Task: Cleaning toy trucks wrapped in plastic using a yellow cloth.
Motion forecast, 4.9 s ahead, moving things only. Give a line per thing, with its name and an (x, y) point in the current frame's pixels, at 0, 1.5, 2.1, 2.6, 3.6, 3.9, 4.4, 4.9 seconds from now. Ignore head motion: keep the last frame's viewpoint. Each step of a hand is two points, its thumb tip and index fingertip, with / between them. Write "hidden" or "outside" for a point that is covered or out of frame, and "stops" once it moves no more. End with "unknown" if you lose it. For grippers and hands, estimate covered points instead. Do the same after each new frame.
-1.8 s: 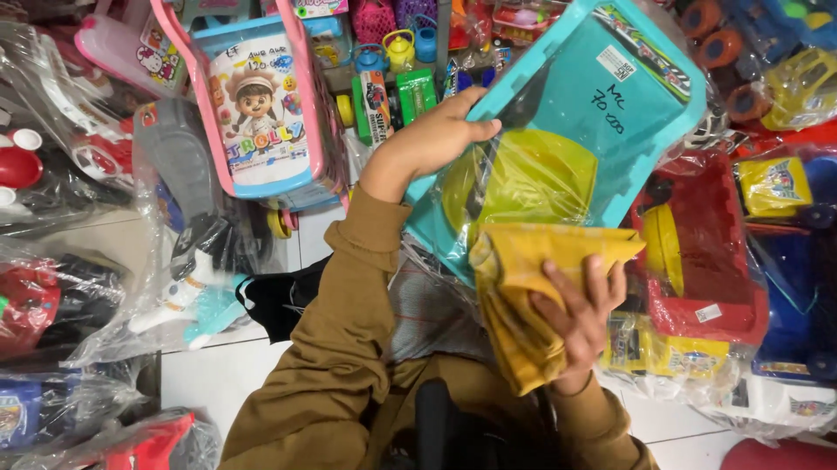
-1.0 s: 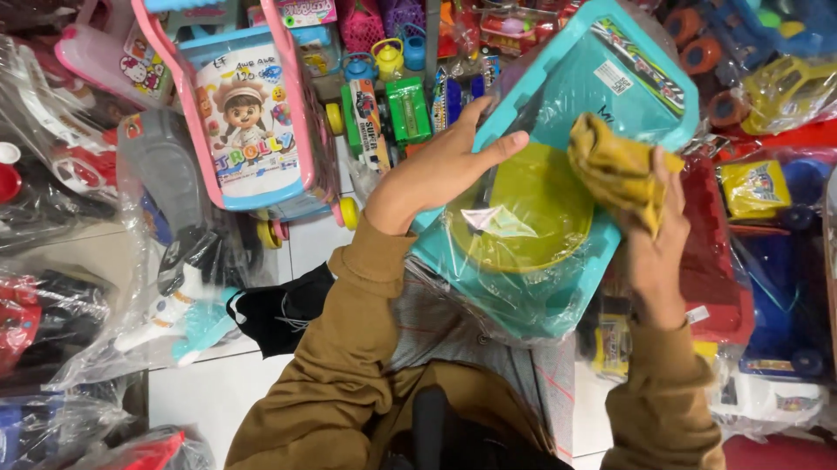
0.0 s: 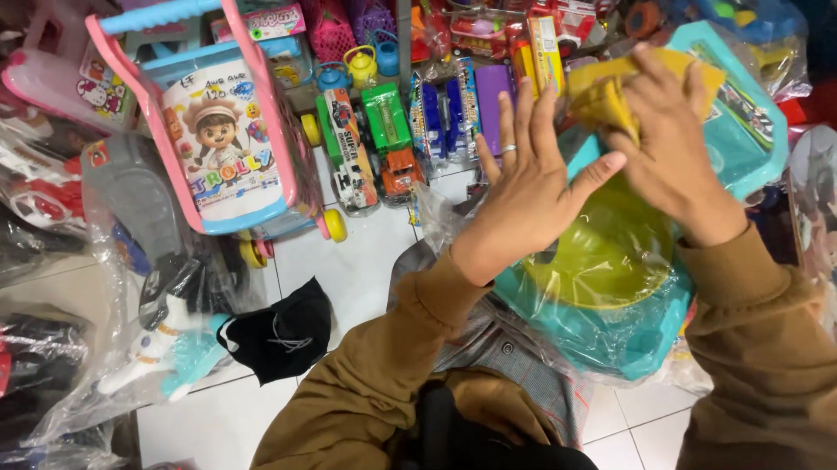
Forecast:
plastic-wrapped teal and orange toy dump truck: (628, 202) (695, 199) (676, 199) (646, 195) (601, 177) (590, 177) (575, 172) (628, 181)
yellow cloth: (634, 91) (643, 260) (655, 240) (709, 143) (666, 250) (701, 250) (602, 278) (642, 291)
left hand: (615, 164)/(542, 83) (629, 179)/(585, 106) (612, 193)/(568, 116) (586, 175)/(538, 109) (538, 154)/(534, 128) (532, 152)/(536, 127) (526, 136)/(521, 128) (572, 153)/(583, 129)
right hand: (606, 133)/(603, 95) (630, 306)/(630, 267) (649, 295)/(591, 234) (668, 200)/(662, 118) (645, 281)/(669, 244) (666, 277)/(724, 235) (574, 305)/(610, 269) (626, 303)/(640, 270)

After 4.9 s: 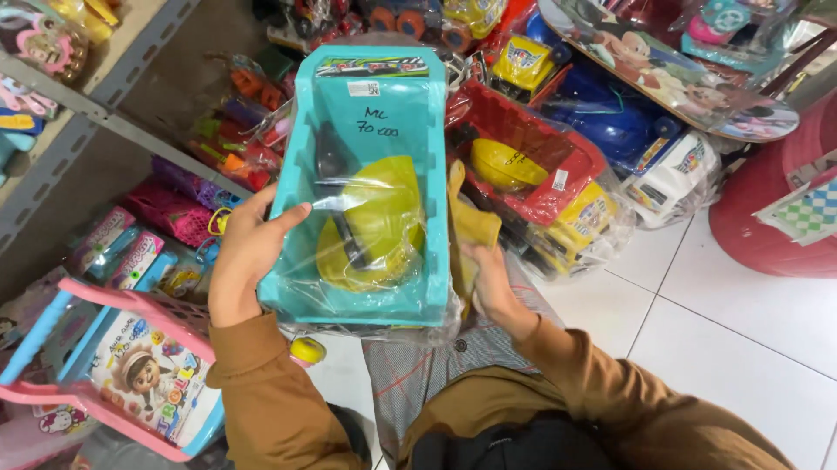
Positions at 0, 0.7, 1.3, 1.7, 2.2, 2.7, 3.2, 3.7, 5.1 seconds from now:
plastic-wrapped teal and orange toy dump truck: (366, 185) (383, 212) (383, 226) (366, 207) (340, 208) (322, 205) (302, 219) (322, 227) (340, 208)
yellow cloth: (468, 228) (464, 304) (555, 297) (426, 225) (354, 276) (301, 284) (300, 315) (312, 242) (413, 158)
left hand: (307, 209)/(304, 186) (376, 247)/(363, 198) (427, 327)/(400, 267) (422, 339)/(411, 296) (430, 362)/(336, 332) (386, 328)/(301, 351) (355, 342)/(281, 378) (342, 320)/(276, 334) (355, 302)/(305, 300)
right hand: (466, 247)/(455, 217) (453, 293)/(421, 286) (580, 322)/(559, 290) (433, 288)/(398, 248) (381, 334)/(317, 313) (349, 330)/(261, 339) (357, 344)/(278, 371) (342, 263)/(271, 259) (475, 174)/(391, 178)

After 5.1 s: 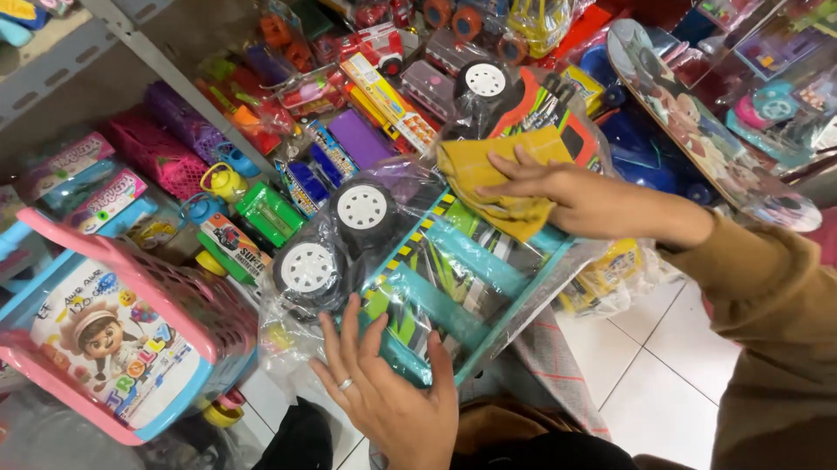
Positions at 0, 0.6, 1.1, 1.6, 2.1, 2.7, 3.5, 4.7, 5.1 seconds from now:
plastic-wrapped teal and orange toy dump truck: (438, 222) (442, 217) (450, 221) (476, 225) (460, 233) (461, 228) (450, 227) (458, 228) (451, 214)
yellow cloth: (507, 179) (540, 215) (604, 173) (539, 280) (505, 312) (536, 243) (534, 243) (605, 224) (615, 185)
left hand: (432, 331)/(380, 318) (484, 368)/(392, 306) (471, 350)/(406, 318) (478, 379)/(417, 324) (463, 380)/(400, 319) (485, 371)/(420, 318) (462, 361)/(397, 319) (438, 334)/(402, 315) (427, 342)/(415, 345)
right hand: (568, 213)/(479, 194) (584, 256)/(495, 229) (644, 211)/(588, 181) (552, 331)/(498, 316) (508, 360)/(474, 328) (554, 288)/(522, 232) (535, 278)/(531, 235) (608, 233)/(622, 202) (607, 217)/(622, 191)

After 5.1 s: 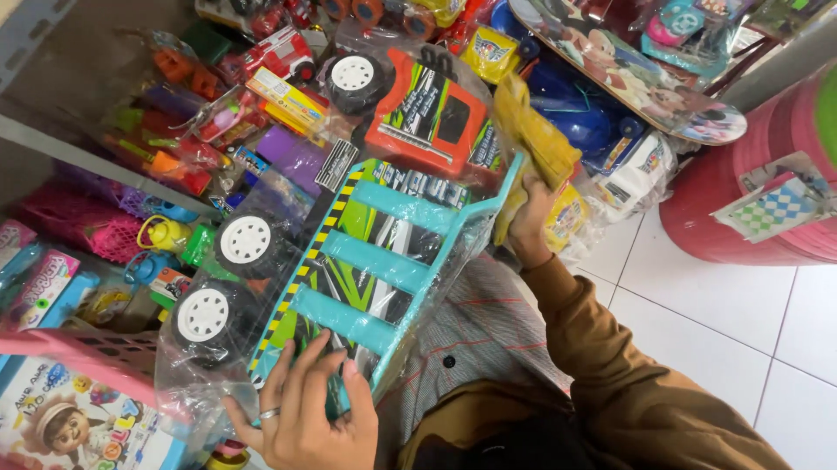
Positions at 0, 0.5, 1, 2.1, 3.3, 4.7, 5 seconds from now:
plastic-wrapped teal and orange toy dump truck: (347, 222) (342, 234) (294, 246) (278, 241) (298, 244) (348, 235) (357, 229)
yellow cloth: (530, 144) (527, 138) (349, 268) (262, 331) (475, 150) (520, 228) (538, 136)
left hand: (350, 355)/(343, 360) (349, 361)/(348, 369) (305, 390)/(251, 369) (260, 398)/(190, 401) (281, 368)/(214, 372) (296, 374)/(269, 370) (311, 393)/(282, 417)
right hand: (530, 177)/(539, 147) (549, 179)/(543, 143) (363, 300)/(286, 282) (297, 378)/(236, 383) (537, 157)/(478, 160) (519, 249)/(525, 223) (542, 163)/(548, 114)

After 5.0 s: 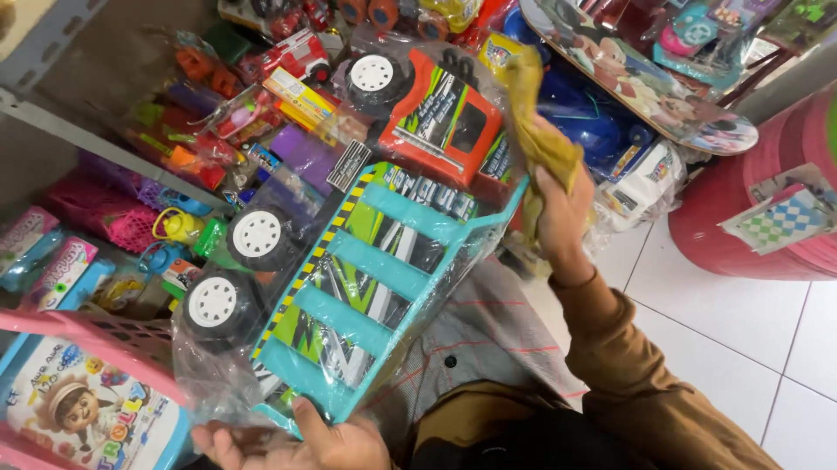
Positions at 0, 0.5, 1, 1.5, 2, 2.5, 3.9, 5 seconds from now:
plastic-wrapped teal and orange toy dump truck: (360, 228) (359, 235) (372, 199) (443, 180) (439, 171) (415, 181) (412, 178) (382, 183)
yellow cloth: (540, 144) (516, 133) (551, 112) (586, 90) (625, 66) hidden (243, 154) (287, 233)
left hand: (309, 388)/(279, 410) (302, 407)/(259, 378) (321, 393)/(296, 401) (332, 318)/(300, 302) (260, 303)/(225, 278) (322, 256)/(305, 245) (319, 232)/(305, 217) (314, 340)/(258, 353)
right hand: (543, 170)/(550, 123) (505, 137)/(479, 140) (586, 68)/(544, 58) (666, 60)/(630, 45) (666, 91)/(640, 70) unknown

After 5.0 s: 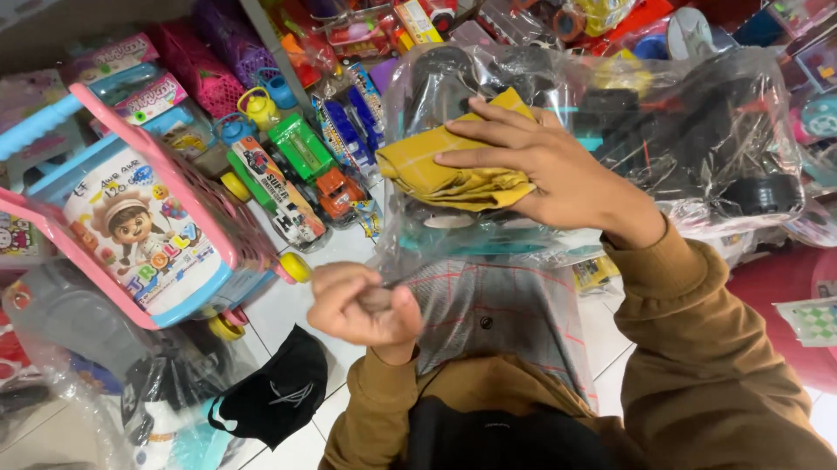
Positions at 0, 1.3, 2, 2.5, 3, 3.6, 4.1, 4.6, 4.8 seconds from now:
plastic-wrapped teal and orange toy dump truck: (588, 150) (574, 154) (587, 157) (576, 162) (584, 157) (571, 150) (582, 147) (581, 145) (576, 152)
yellow cloth: (458, 159) (444, 206) (473, 213) (556, 70) (517, 119) (419, 70) (515, 92) (515, 188) (524, 106)
left hand: (435, 268)/(391, 254) (419, 240)/(410, 236) (417, 235)/(406, 238) (417, 240)/(407, 245) (412, 237)/(402, 245) (416, 229)/(410, 236) (411, 230)/(404, 238) stops
right hand: (496, 213)/(441, 162) (489, 221)/(427, 218) (539, 232)/(451, 235) (588, 99)/(549, 53) (561, 162)/(488, 144) (454, 101)/(407, 94) (556, 128)/(497, 107) (582, 212)/(501, 190) (560, 137)/(505, 114)

